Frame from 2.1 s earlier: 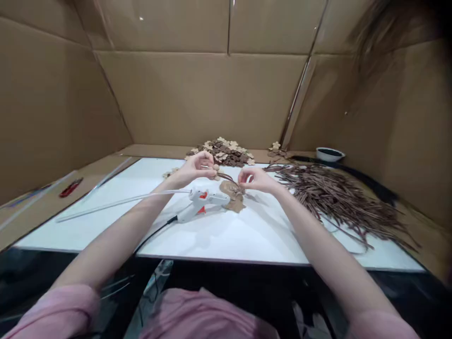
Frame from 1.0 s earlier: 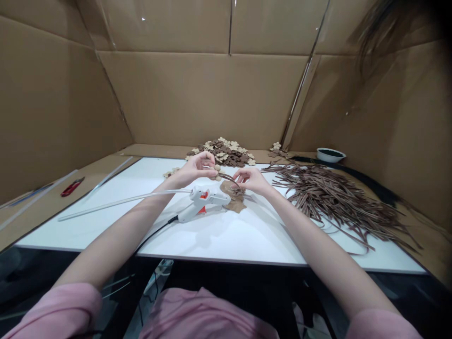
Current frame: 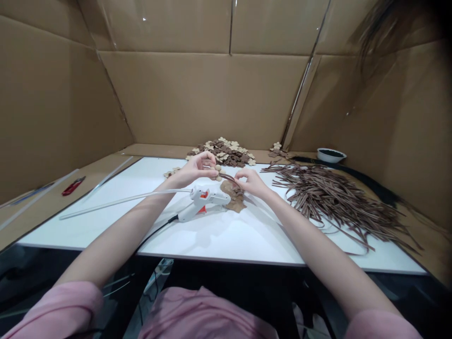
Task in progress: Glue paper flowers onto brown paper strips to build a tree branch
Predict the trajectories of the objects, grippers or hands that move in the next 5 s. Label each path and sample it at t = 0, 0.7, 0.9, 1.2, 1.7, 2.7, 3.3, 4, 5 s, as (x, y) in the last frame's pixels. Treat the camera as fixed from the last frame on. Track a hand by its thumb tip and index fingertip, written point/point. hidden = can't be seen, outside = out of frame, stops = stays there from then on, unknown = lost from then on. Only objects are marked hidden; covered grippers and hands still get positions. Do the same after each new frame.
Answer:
left hand: (219, 174)/(214, 165) (220, 176)/(215, 166) (221, 176)/(216, 166) (222, 177)/(217, 166) (222, 177)/(217, 168) (225, 182)/(222, 171) (224, 181)/(221, 172) (226, 178)/(223, 177) (224, 174)/(220, 176)
right hand: (230, 180)/(236, 187) (230, 177)/(234, 183) (232, 177)/(230, 172) (239, 160)/(234, 165) (225, 184)/(230, 188) (225, 184)/(227, 186) (227, 185)/(228, 186) (226, 180)/(230, 181) (228, 179)/(231, 181)

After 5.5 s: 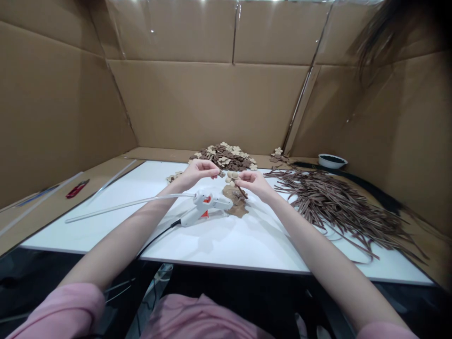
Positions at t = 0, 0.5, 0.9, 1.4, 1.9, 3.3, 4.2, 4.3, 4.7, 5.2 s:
beige paper flower with brown strip stems: (234, 179) (236, 179) (248, 175) (265, 174) (269, 173) (231, 179) stops
small tan paper flower: (222, 174) (225, 181) (219, 178) (163, 141) (149, 126) (229, 174) hidden hidden hidden hidden
left hand: (219, 173)/(217, 174) (223, 180)/(221, 182) (217, 176)/(216, 178) (164, 131)/(164, 142) (146, 126)/(144, 129) (229, 181)/(232, 169) (228, 179)/(230, 168) (226, 174)/(229, 167) (229, 181)/(228, 171) (228, 183)/(228, 171)
right hand: (234, 182)/(236, 183) (236, 181)/(240, 182) (248, 175)/(248, 176) (264, 175)/(265, 174) (269, 172)/(270, 172) (228, 184)/(232, 185) stops

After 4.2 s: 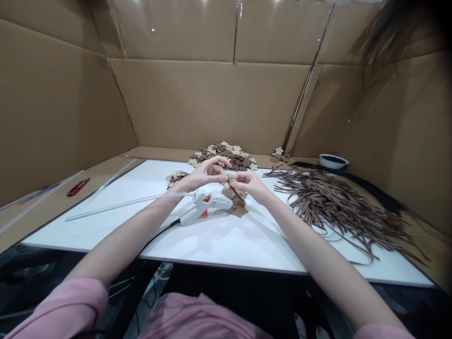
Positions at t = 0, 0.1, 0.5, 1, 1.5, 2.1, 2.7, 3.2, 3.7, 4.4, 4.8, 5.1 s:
beige paper flower with brown strip stems: (231, 179) (231, 179) (230, 179) (230, 179) (229, 178) (229, 179) (200, 163) (173, 170) (176, 176) stops
left hand: (228, 178)/(230, 168) (226, 173)/(229, 167) (228, 181)/(228, 170) (228, 182)/(228, 171) (226, 178)/(226, 169) (228, 179)/(226, 170) (202, 163)/(198, 153) (175, 164)/(169, 157) (191, 166)/(188, 163) (221, 179)/(220, 181) (227, 183)/(223, 185) (227, 182)/(223, 184)
right hand: (229, 184)/(233, 185) (230, 184)/(234, 185) (229, 186)/(233, 186) (229, 185)/(233, 186) (230, 181)/(232, 186) (226, 185)/(232, 187) (234, 176)/(234, 181) (235, 185)/(234, 187) (236, 191)/(234, 190) (229, 187)/(230, 190) (229, 182)/(230, 190) (225, 187)/(228, 190)

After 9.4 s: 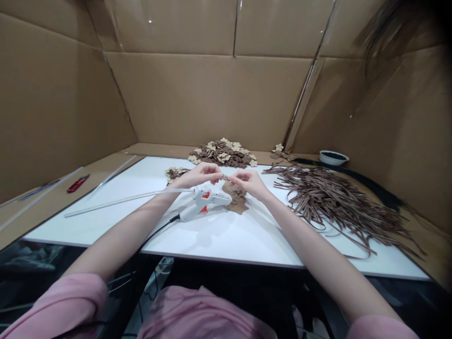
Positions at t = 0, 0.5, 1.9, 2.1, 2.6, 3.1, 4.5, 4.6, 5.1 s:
small beige paper flower: (225, 177) (223, 175) (201, 185) hidden hidden hidden (199, 187) (199, 187) hidden
dark brown paper flower: hidden hidden hidden hidden hidden hidden hidden (225, 156) (223, 168)
left hand: (224, 177)/(220, 181) (223, 174)/(218, 178) (202, 183)/(200, 184) (199, 182)/(197, 184) (216, 183)/(221, 183) (215, 183)/(218, 183) (212, 161)/(214, 176) (212, 161)/(213, 176) (220, 167)/(219, 170)
right hand: (229, 178)/(229, 183) (228, 181)/(230, 186) (231, 184)/(232, 188) (233, 180)/(233, 187) (227, 191)/(221, 191) (236, 182)/(234, 183) (223, 156)/(222, 157) (224, 154)/(222, 156) (226, 165)/(226, 169)

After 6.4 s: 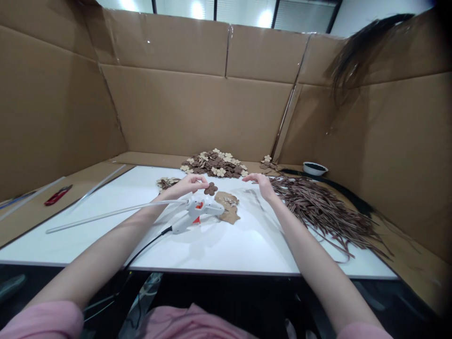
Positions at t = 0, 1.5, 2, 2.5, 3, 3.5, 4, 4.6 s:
brown paper strip: hidden (257, 188) (232, 207) (233, 207) (233, 207) stops
left hand: (209, 185)/(207, 190) (212, 186)/(213, 183) (218, 189)/(216, 190) (218, 186)/(214, 188) stops
right hand: (254, 176)/(243, 182) (237, 182)/(239, 178) (212, 191)/(217, 182) (217, 197)/(222, 188) (218, 197)/(223, 188) (220, 197)/(224, 189) (221, 199)/(224, 191) (220, 201)/(224, 194)

